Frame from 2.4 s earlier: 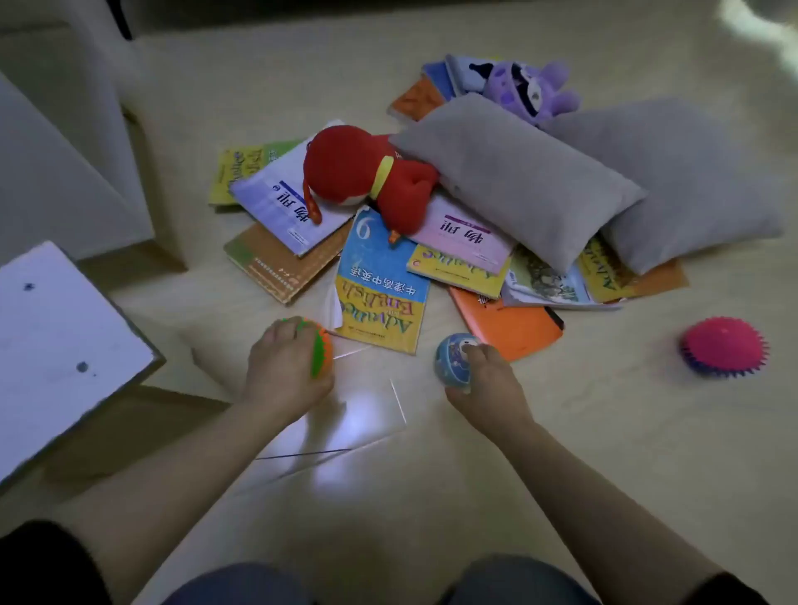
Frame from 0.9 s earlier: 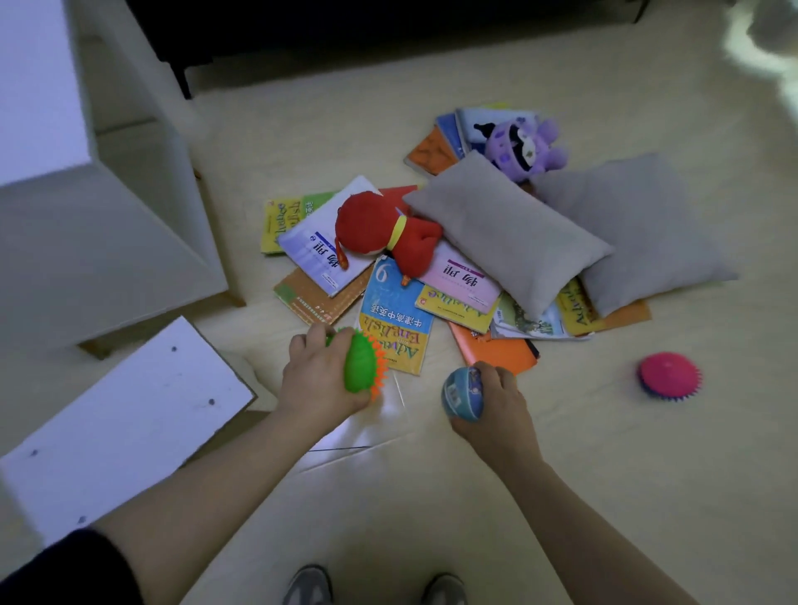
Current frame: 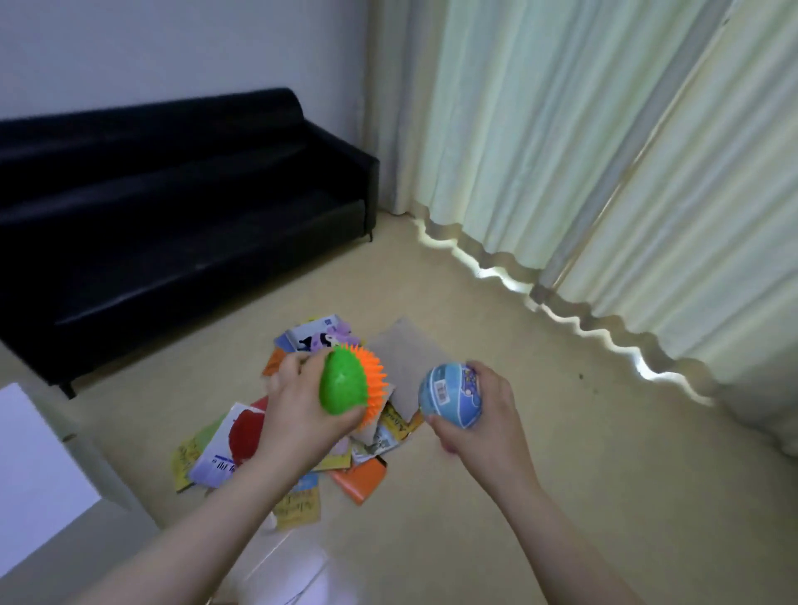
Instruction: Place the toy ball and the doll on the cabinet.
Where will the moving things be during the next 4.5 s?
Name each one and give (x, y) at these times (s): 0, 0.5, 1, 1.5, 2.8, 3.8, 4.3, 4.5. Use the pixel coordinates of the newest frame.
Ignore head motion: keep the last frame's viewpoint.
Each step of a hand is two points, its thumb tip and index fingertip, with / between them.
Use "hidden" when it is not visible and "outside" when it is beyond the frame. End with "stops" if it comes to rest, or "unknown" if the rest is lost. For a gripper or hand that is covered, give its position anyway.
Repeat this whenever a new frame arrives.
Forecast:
green and orange spiky ball: (352, 383) (757, 293) outside outside outside outside outside outside
blue patterned ball: (451, 395) outside outside outside outside outside outside outside
left hand: (364, 407)/(332, 348) (765, 329)/(735, 233) outside outside outside outside outside outside
right hand: (432, 420)/(463, 363) outside outside outside outside outside outside outside

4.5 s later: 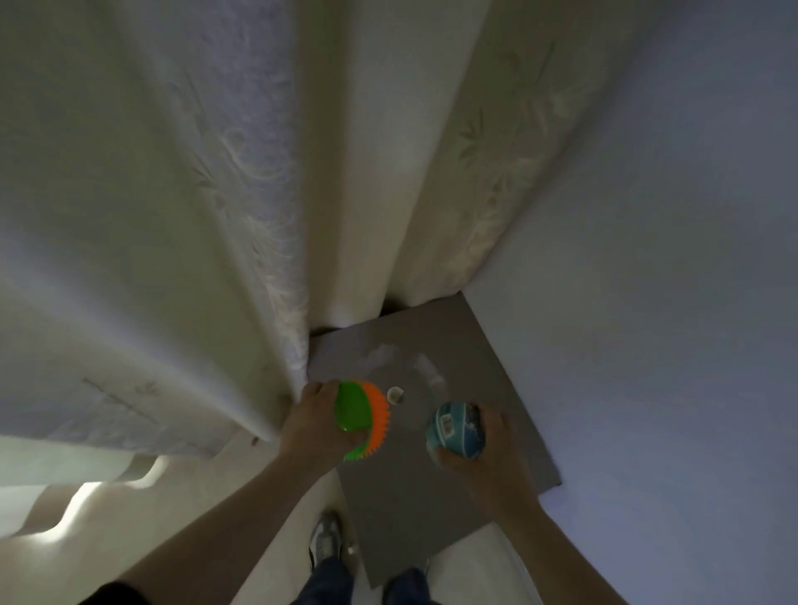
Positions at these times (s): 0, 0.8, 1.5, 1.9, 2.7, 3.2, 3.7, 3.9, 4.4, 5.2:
green and orange spiky ball: (355, 419) (377, 408) (379, 407) (380, 406) (382, 412) (382, 412) hidden hidden hidden hidden
blue patterned ball: (456, 432) (439, 400) (420, 403) (427, 403) (438, 494) outside hidden hidden hidden hidden
left hand: (368, 431)/(341, 381) (391, 417)/(366, 385) (389, 410)/(360, 379) (394, 408)/(360, 377) (375, 459)/(326, 430) outside unknown
right hand: (433, 449)/(462, 408) (426, 419)/(442, 384) (413, 410)/(428, 387) (424, 414)/(434, 383) (405, 426)/(412, 374) outside unknown

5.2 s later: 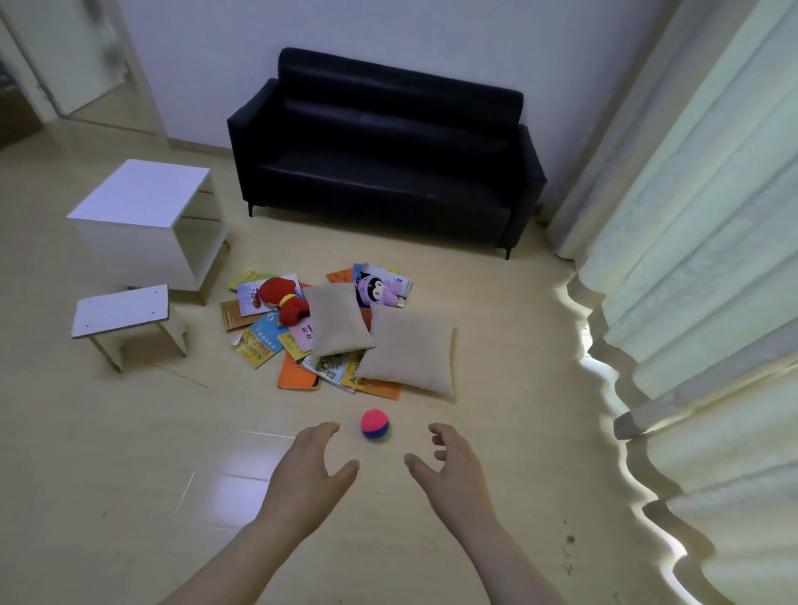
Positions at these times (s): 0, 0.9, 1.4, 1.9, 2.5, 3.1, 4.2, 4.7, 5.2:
pink and blue spiky ball: (374, 424) (374, 424) (374, 424) (374, 424) (374, 424) (374, 425) (363, 352) (328, 320) (319, 317)
left hand: (355, 454)/(337, 414) (344, 288)/(337, 272) (300, 245)/(302, 234) (316, 257)/(321, 250) (332, 294)/(336, 289) (343, 356)/(345, 356) (338, 316)/(341, 309) (296, 297)/(296, 292) (290, 313)/(291, 301)
right hand: (408, 452)/(429, 421) (385, 299)/(404, 288) (345, 271)/(367, 268) (350, 292)/(371, 295) (353, 337)/(373, 342) (355, 397)/(376, 400) (339, 341)/(356, 335) (307, 313)/(320, 303) (297, 309)/(310, 300)

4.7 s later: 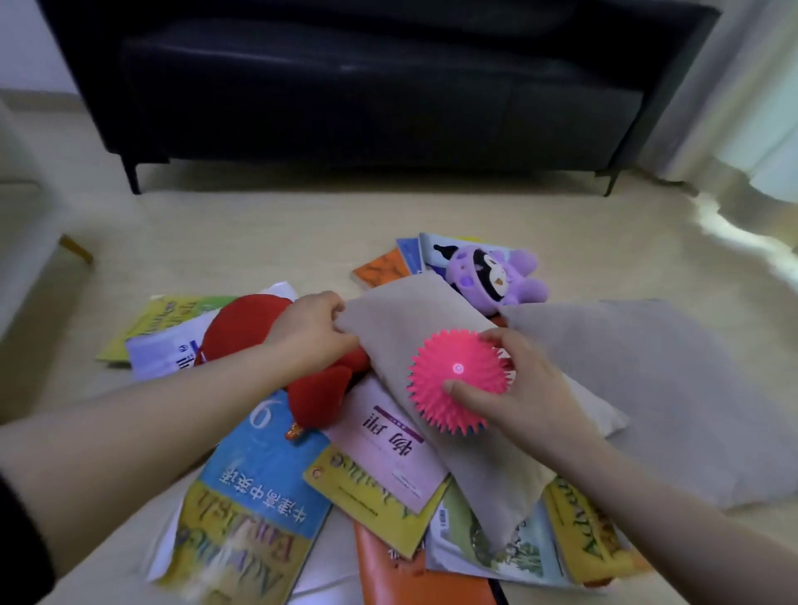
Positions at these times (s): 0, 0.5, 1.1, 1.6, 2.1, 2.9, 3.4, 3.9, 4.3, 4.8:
pink and blue spiky ball: (459, 380) (414, 379) (408, 379) (416, 378) (460, 330) outside hidden hidden hidden hidden
red plush doll: (281, 349) (280, 351) (283, 348) (279, 342) (316, 301) outside hidden hidden hidden hidden
left hand: (355, 335)/(344, 318) (329, 393)/(315, 352) (335, 404)/(328, 358) (313, 373)/(312, 346) (307, 294)/(312, 262) outside unknown
right hand: (447, 386)/(476, 333) (387, 380)/(416, 335) (383, 376)/(410, 338) (396, 373)/(422, 336) (444, 320)/(482, 281) outside unknown

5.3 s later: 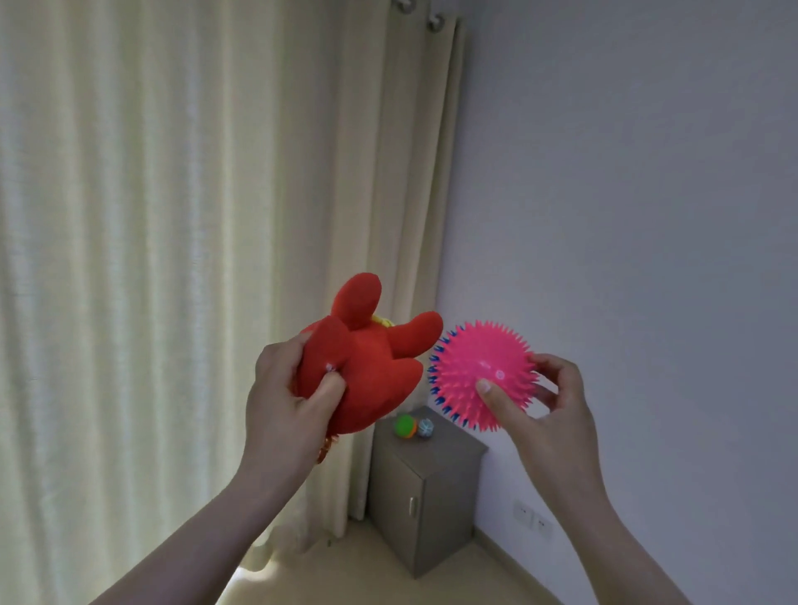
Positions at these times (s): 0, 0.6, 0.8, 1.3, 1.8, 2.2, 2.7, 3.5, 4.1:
pink and blue spiky ball: (484, 375) (485, 340) (482, 336) (453, 336) (444, 347) (435, 360) (418, 388) (410, 406) (412, 406)
red plush doll: (362, 367) (421, 328) (425, 325) (408, 326) (405, 331) (407, 341) (400, 358) (395, 370) (408, 360)
left hand: (333, 368)/(330, 323) (408, 334)/(400, 318) (413, 333)/(406, 321) (401, 332)/(394, 326) (398, 337)/(392, 332) (401, 348)/(394, 347) (396, 363)/(387, 366) (393, 374)/(386, 376) (404, 365)/(399, 367)
right hand: (481, 386)/(525, 352) (485, 345)/(507, 330) (481, 340)/(498, 328) (448, 336)/(464, 331) (440, 347)/(453, 343) (432, 361)/(439, 357) (414, 386)/(422, 387) (406, 406)/(414, 406) (429, 394)/(432, 397)

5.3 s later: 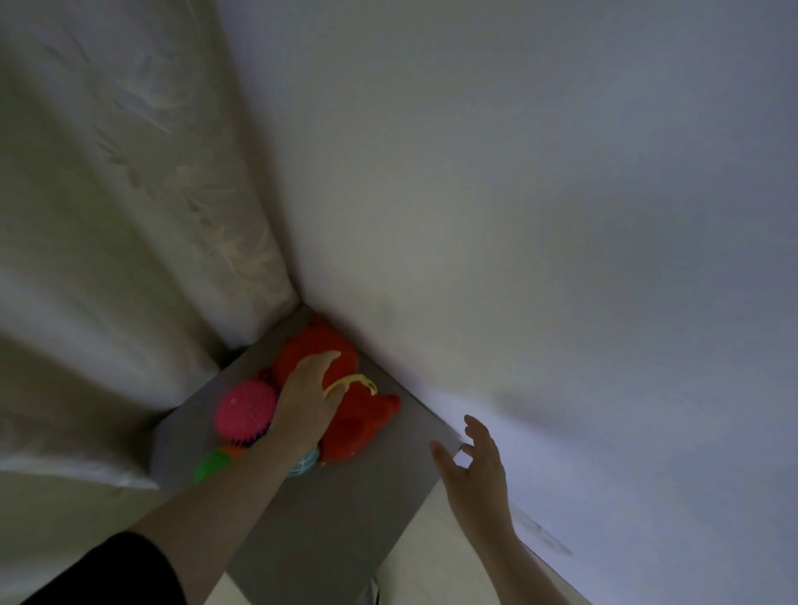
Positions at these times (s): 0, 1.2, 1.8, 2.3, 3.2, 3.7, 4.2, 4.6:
red plush doll: (335, 390) (233, 531) hidden hidden hidden hidden hidden hidden
left hand: (338, 386)/(329, 355) outside unknown
right hand: (434, 444)/(464, 410) outside/(22, 507) unknown

